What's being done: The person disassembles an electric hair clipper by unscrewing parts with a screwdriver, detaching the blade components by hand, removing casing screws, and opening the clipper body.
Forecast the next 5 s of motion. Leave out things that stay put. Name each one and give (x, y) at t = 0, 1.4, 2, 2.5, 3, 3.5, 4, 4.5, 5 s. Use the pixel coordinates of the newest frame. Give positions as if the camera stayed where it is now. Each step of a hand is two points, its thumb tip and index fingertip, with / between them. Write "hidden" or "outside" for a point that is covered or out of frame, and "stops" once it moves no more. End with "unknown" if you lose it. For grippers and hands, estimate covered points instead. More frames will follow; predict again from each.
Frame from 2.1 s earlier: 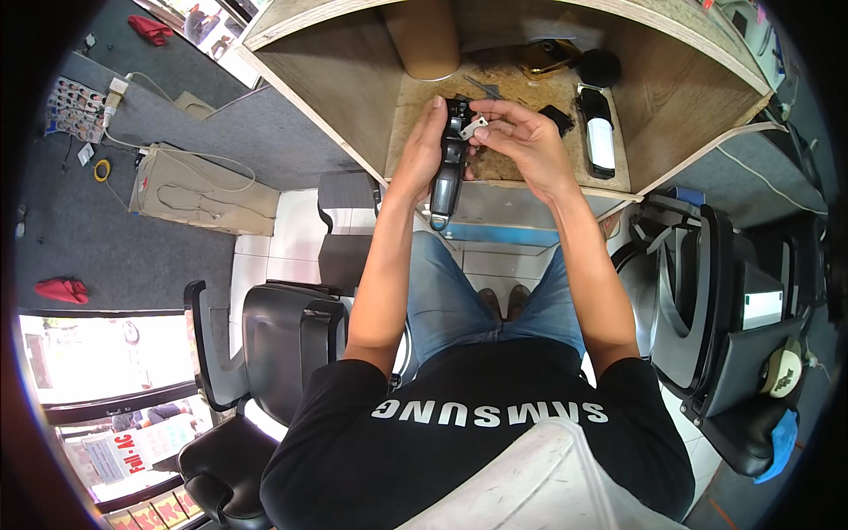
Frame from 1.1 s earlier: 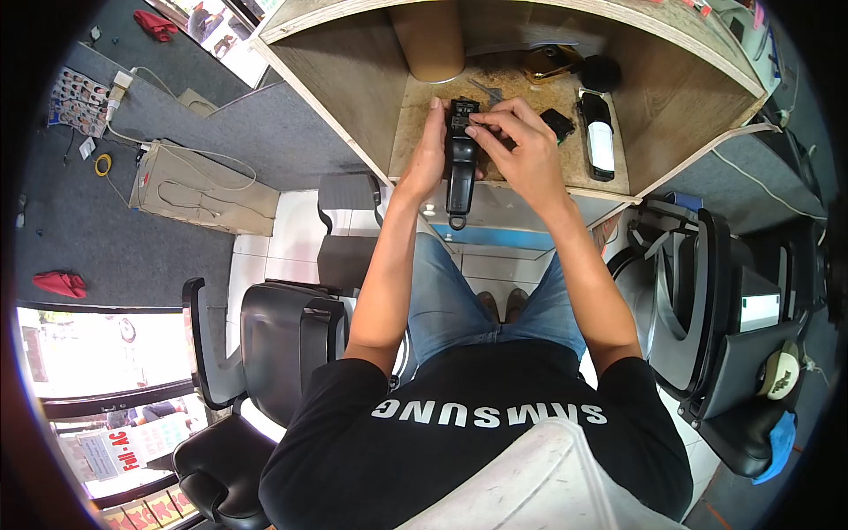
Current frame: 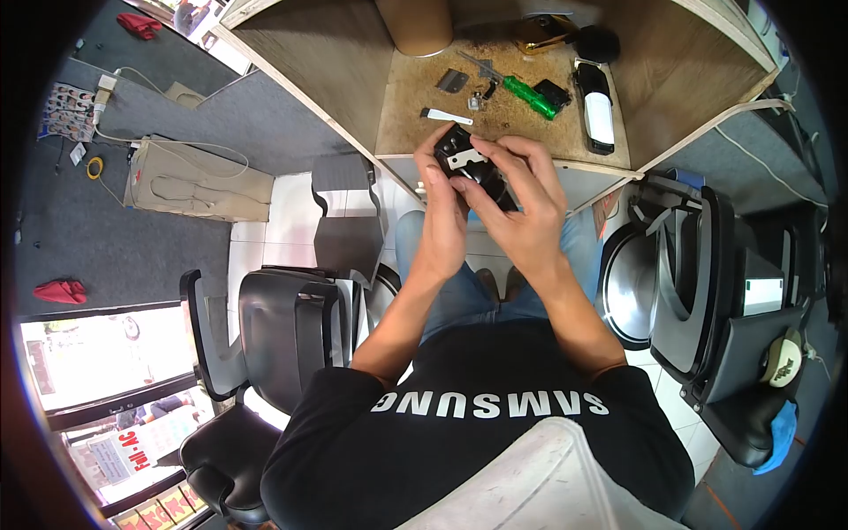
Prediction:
black hair clipper: (480, 172) (488, 250) (486, 246) (486, 245) (490, 241) stops
silver metal bracket with holes: (465, 158) (495, 215) (494, 212) (493, 211) (496, 208) (510, 206) (504, 212) (500, 210) (500, 206)
left hand: (419, 166)/(457, 128) (457, 184)/(500, 179) (454, 183)/(496, 174) (457, 182)/(496, 173) (467, 189)/(483, 166) (460, 198)/(474, 166) (457, 197)/(474, 163) (462, 199)/(476, 164) (465, 198)/(477, 163)
right hand: (469, 179)/(482, 143) (503, 225)/(507, 201) (504, 226)/(508, 199) (504, 224)/(508, 196) (495, 224)/(508, 192) (494, 228)/(526, 181) (495, 232)/(529, 182) (489, 230)/(526, 180) (489, 227)/(525, 177)

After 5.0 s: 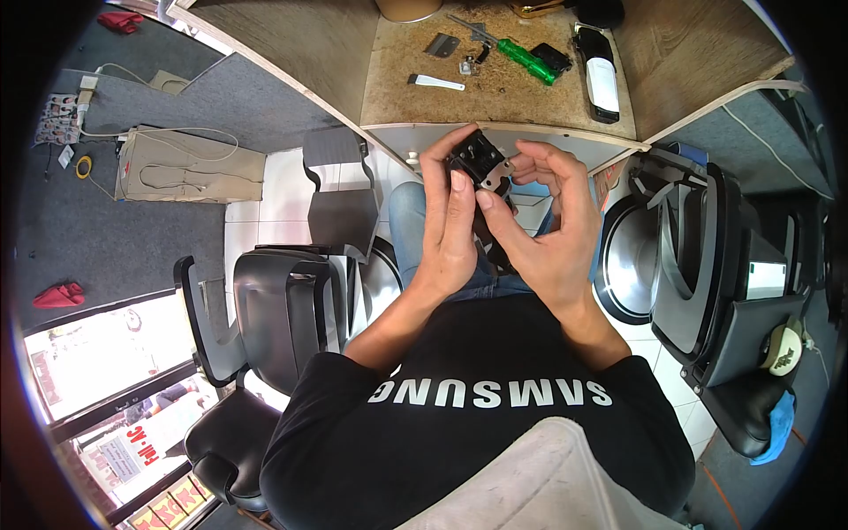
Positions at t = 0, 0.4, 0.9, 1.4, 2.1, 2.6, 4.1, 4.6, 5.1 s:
black hair clipper: (485, 215) (485, 213) (483, 216) (482, 217) (480, 215) (500, 205) (489, 210) (489, 209) (486, 218)
left hand: (455, 169)/(469, 130) (457, 170)/(464, 128) (453, 155)/(478, 134) (462, 151)/(493, 156) (434, 153)/(488, 135) (450, 164)/(482, 136) (458, 172)/(466, 131) (457, 172)/(477, 135) (449, 158)/(494, 144)
right hand: (482, 200)/(523, 145) (485, 197)/(523, 155) (488, 197)/(495, 160) (486, 189)/(499, 168) (486, 194)/(507, 166) (475, 201)/(513, 160) (482, 190)/(514, 151) (479, 191)/(511, 152) (504, 184)/(507, 155)

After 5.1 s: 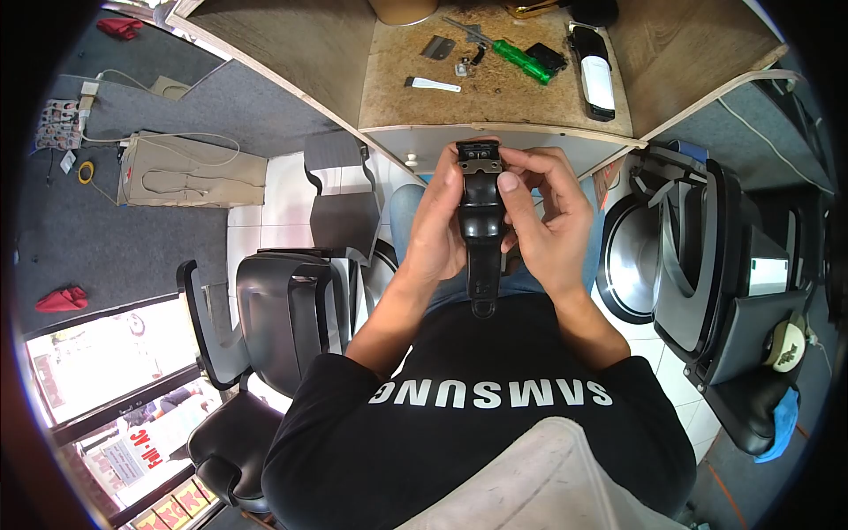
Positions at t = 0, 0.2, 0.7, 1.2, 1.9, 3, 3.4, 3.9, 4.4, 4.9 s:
black hair clipper: (482, 217) (484, 219) (480, 222) (473, 226) (476, 221) (475, 221) (456, 202) (429, 187) (398, 132) (401, 103)
silver metal bracket with holes: (481, 166) (485, 168) (482, 180) (475, 188) (481, 177) (481, 185) (454, 161) (415, 136) (383, 79) (396, 48)
left hand: (444, 158)/(489, 144) (441, 158)/(493, 141) (451, 171)/(495, 148) (443, 178)/(490, 156) (454, 165)/(491, 153) (455, 171)/(490, 153) (415, 145)/(473, 130) (384, 128)/(441, 107) (356, 75)/(404, 62) (373, 42)/(416, 39)
right hand: (499, 184)/(502, 155) (504, 185)/(506, 157) (500, 193)/(506, 168) (490, 203)/(501, 178) (505, 182)/(502, 161) (502, 191)/(500, 172) (518, 178)/(508, 161) (514, 177)/(508, 162) (549, 108)/(548, 94) (487, 49)/(493, 38)

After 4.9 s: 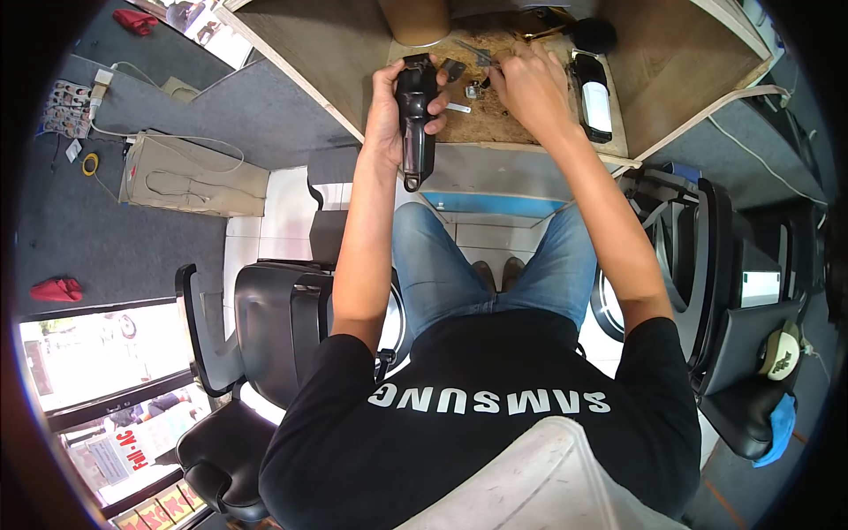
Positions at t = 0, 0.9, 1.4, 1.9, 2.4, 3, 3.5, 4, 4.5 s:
black hair clipper: (416, 119) (419, 120) (418, 119) (421, 119) (425, 121) (429, 120) stops
silver metal bracket with holes: (415, 68) (424, 69) (424, 68) (429, 68) (431, 71) (434, 70) stops
small black clipper lever: (486, 82) (482, 70) (457, 57) (459, 66) stops
left hand: (395, 60)/(434, 61) (404, 62)/(442, 66) (405, 59)/(442, 69) (412, 59)/(449, 71) (411, 60)/(452, 70) (416, 59)/(452, 72) (422, 61)/(452, 82) stops
right hand: (496, 73)/(502, 63) (484, 62)/(497, 60) (458, 70)/(463, 62) (450, 81)/(456, 69) (452, 79)/(459, 72) (456, 72)/(467, 76) (460, 66)/(469, 76) (456, 73)/(460, 78) (460, 67)/(468, 77)

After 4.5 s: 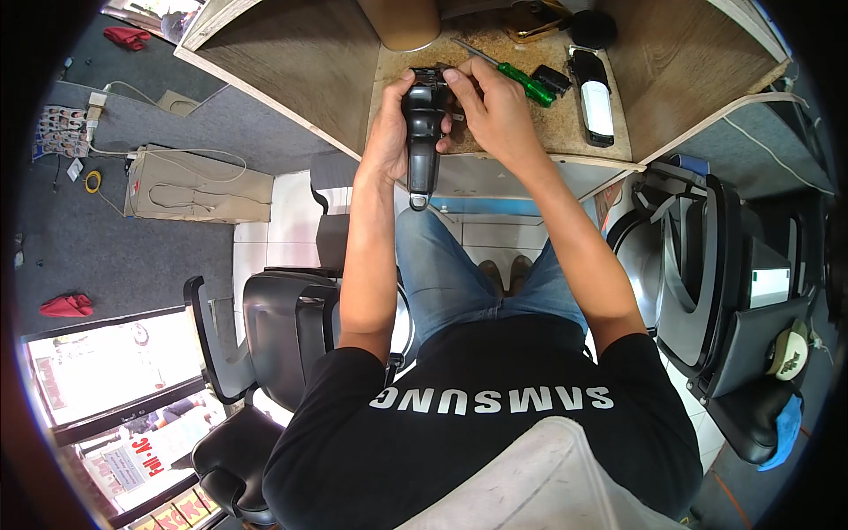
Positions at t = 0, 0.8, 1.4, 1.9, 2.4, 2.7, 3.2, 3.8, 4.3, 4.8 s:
right hand: (447, 75)/(458, 85) (447, 75)/(460, 87) (445, 82)/(454, 82) (451, 78)/(456, 85) (446, 78)/(452, 88) (452, 78)/(455, 86) (444, 79)/(452, 87) (445, 84)/(453, 86) (446, 82)/(452, 83) (500, 61)/(511, 58)

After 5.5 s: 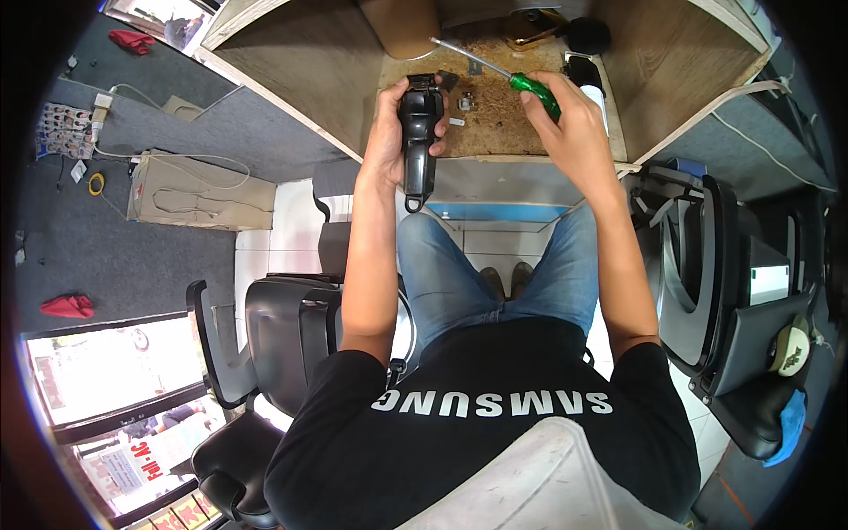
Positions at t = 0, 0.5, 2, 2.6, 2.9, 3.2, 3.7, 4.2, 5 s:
green-handled screwdriver: (514, 79) (531, 106) (525, 114) (519, 121) (512, 124) (511, 125) (524, 128) (535, 105) (530, 100)
right hand: (526, 99)/(531, 83) (555, 123)/(553, 101) (546, 131)/(543, 107) (537, 138)/(533, 113) (528, 142)/(526, 118) (526, 141)/(528, 118) (541, 145)/(537, 122) (553, 112)/(564, 93) (548, 112)/(561, 92)

